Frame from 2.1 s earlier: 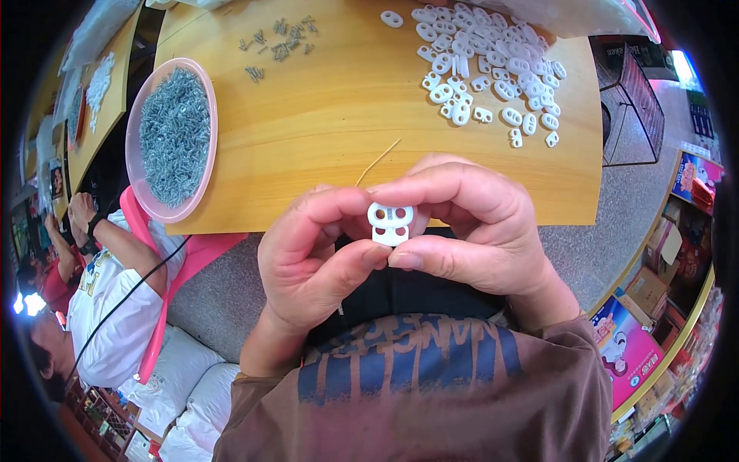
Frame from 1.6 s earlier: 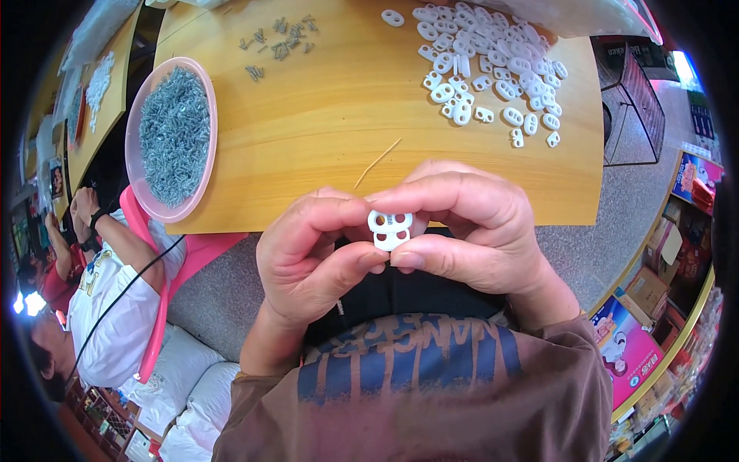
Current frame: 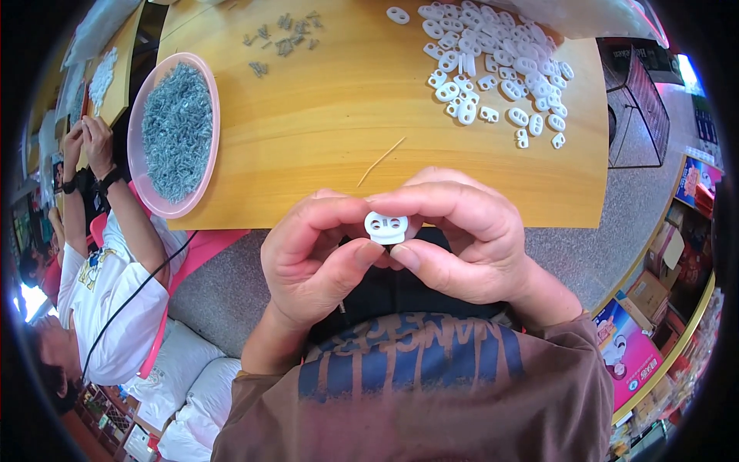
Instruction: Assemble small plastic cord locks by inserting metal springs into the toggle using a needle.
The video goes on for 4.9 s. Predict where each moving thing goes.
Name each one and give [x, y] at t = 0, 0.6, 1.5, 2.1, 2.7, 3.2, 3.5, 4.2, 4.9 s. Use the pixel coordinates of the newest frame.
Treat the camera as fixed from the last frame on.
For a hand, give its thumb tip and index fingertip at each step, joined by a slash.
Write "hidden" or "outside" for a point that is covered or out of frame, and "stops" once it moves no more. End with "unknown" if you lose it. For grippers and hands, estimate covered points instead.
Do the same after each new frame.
white two-hole cord lock: [386, 228] [388, 226] [384, 219] [380, 213] [380, 214] [375, 219] [376, 217] [384, 218] [384, 219]
left hand: [371, 249]/[367, 207] [373, 250]/[365, 205] [366, 237]/[366, 195] [359, 228]/[362, 207] [354, 225]/[361, 211] [350, 226]/[363, 212] [360, 230]/[365, 213] [372, 227]/[370, 204] [373, 234]/[358, 201]
right hand: [403, 252]/[378, 203] [402, 258]/[379, 202] [400, 246]/[376, 196] [402, 227]/[377, 193] [394, 235]/[370, 183] [388, 243]/[372, 196] [389, 238]/[371, 197] [399, 240]/[382, 198] [396, 246]/[385, 197]

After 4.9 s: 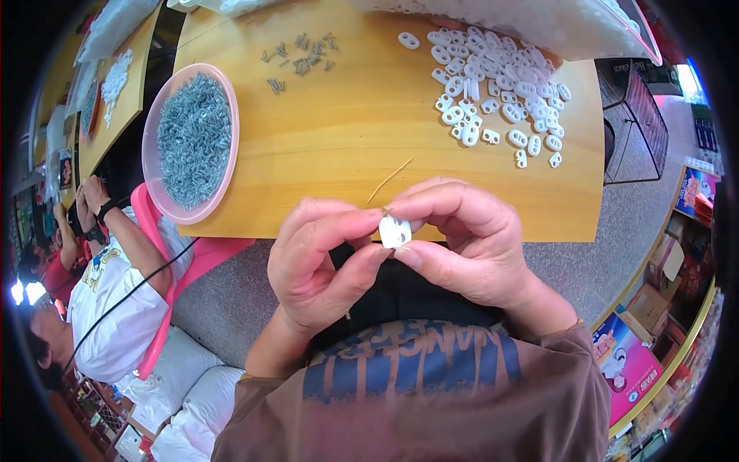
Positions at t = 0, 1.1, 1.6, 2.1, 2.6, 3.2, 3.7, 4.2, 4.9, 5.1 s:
white two-hole cord lock: [395, 232] [404, 227] [411, 220] [463, 189] [322, 229] [334, 263] [393, 204] [386, 205] [336, 202] [276, 122]
left hand: [384, 246]/[372, 215] [398, 247]/[386, 204] [402, 235]/[391, 193] [438, 210]/[430, 166] [336, 252]/[288, 189] [356, 294]/[302, 228] [398, 231]/[374, 172] [384, 226]/[379, 186] [334, 223]/[328, 190] [274, 139]/[264, 115]
right hand: [405, 257]/[397, 212] [426, 228]/[402, 211] [438, 223]/[424, 205] [514, 196]/[494, 161] [475, 187]/[457, 171] [423, 201]/[410, 190] [443, 193]/[408, 195] [404, 204]/[390, 214] [370, 227]/[361, 235] [384, 216]/[374, 225]

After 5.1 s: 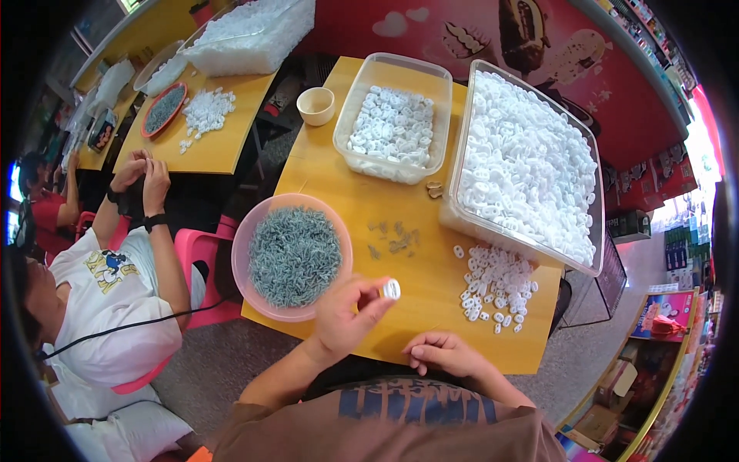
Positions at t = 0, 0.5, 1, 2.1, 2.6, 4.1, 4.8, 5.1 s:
white oval cord lock shell: [458, 252] [458, 252] [458, 252] hidden [439, 321] [447, 344] [451, 344] [467, 340]
left hand: [388, 299]/[385, 282] [388, 267]/[381, 240] [391, 341]/[397, 325] [454, 261]/[458, 250] [434, 325]/[434, 316] [431, 348]/[433, 336] [434, 348]/[436, 341] [398, 328]/[399, 322]
right hand: [416, 349]/[406, 352] [429, 341]/[417, 343] [410, 370]/[401, 365] [406, 374]/[397, 370] [436, 352]/[431, 340] [444, 349]/[446, 335] [449, 353]/[454, 337] [468, 346]/[471, 332]

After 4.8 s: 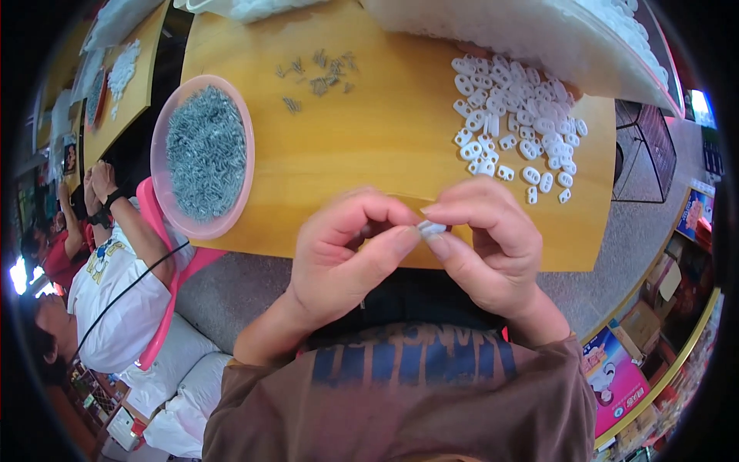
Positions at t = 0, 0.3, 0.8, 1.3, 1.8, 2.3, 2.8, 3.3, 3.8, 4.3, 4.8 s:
white oval cord lock shell: [432, 229] [475, 217] [468, 217] [458, 215] [458, 215] [462, 215] [467, 205] [472, 196] stops
small metal spring: hidden hidden hidden hidden hidden hidden hidden hidden [486, 216] [487, 224] [518, 217]
left hand: [403, 238]/[406, 224] [343, 208]/[342, 197] [395, 222]/[403, 203] [355, 127]/[346, 92] [360, 144]/[360, 117] [361, 132]/[361, 124] [377, 143]/[381, 122] [454, 240]/[470, 233] [448, 189]/[453, 178] [449, 145]/[457, 131] [439, 142]/[439, 129]
right hand: [436, 246]/[434, 214] [480, 226]/[480, 202] [473, 222]/[474, 207] [467, 218]/[467, 205] [466, 217]/[467, 204] [469, 218]/[469, 205] [469, 215]/[469, 197] [482, 243]/[473, 230] [496, 219]/[489, 221] [500, 217]/[493, 221] [534, 204]/[514, 209]

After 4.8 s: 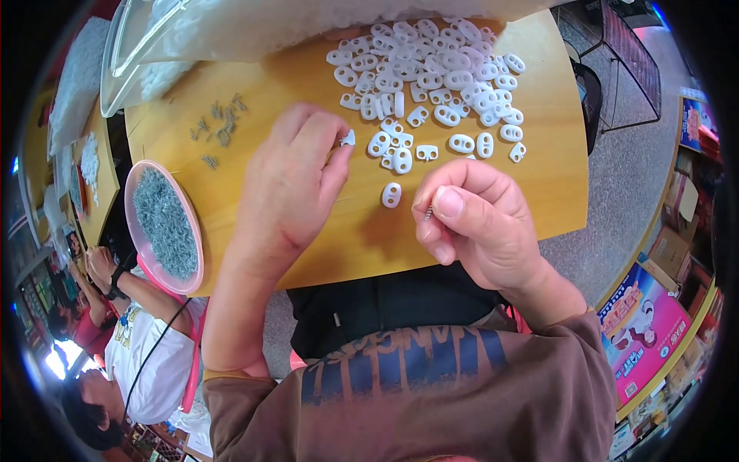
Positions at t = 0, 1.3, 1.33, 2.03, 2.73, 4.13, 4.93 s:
white two-hole cord lock plunger: [348, 139] [311, 225] [308, 227] [329, 239] [335, 239] [324, 238] [323, 234]
small metal spring: [430, 213] [356, 213] [351, 213] [350, 239] [343, 247] [342, 243] [341, 237]
left hand: [343, 149]/[336, 137] [297, 232]/[295, 213] [296, 235]/[293, 216] [317, 245]/[306, 226] [323, 243]/[314, 226] [312, 246]/[305, 229] [314, 242]/[308, 226]
right hand: [446, 192]/[425, 203] [379, 194]/[366, 196] [373, 199]/[360, 199] [363, 233]/[362, 212] [355, 246]/[356, 208] [354, 256]/[349, 217] [344, 251]/[344, 236]

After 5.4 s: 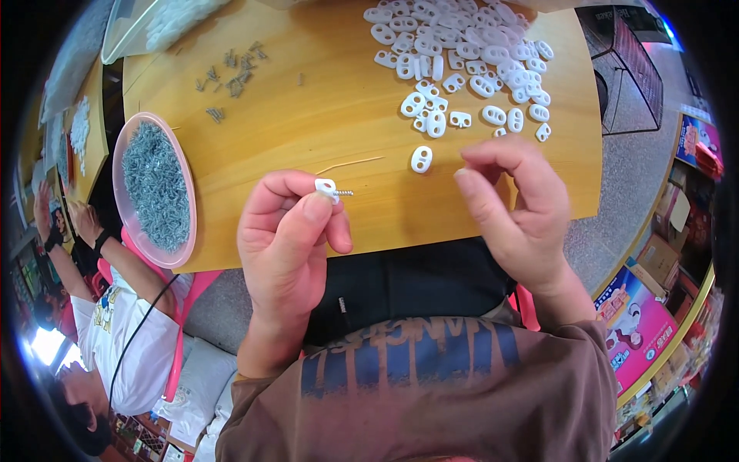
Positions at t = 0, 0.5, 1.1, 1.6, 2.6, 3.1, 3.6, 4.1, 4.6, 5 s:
white oval cord lock shell: [421, 159] [412, 164] [427, 167] [391, 175] [376, 219] [376, 224] [372, 227] [375, 222] stops
white two-hole cord lock plunger: [327, 191] [328, 198] [322, 207] [330, 208] [340, 219] [345, 225] [353, 224] [364, 226] stops
small metal spring: [343, 193] [346, 201] [341, 206] [345, 213] [358, 221] [365, 224] hidden hidden hidden hidden
left hand: [313, 199]/[313, 182] [313, 208]/[312, 189] [304, 215]/[309, 199] [311, 216]/[321, 171] unknown
right hand: [464, 183]/[470, 158] [437, 170]/[422, 146] [434, 174]/[432, 155] [405, 183]/[373, 150] [404, 219]/[377, 182] [401, 229]/[380, 194] [393, 239]/[375, 201] [408, 220]/[378, 197] [412, 230]/[378, 200] [409, 217]/[381, 195]

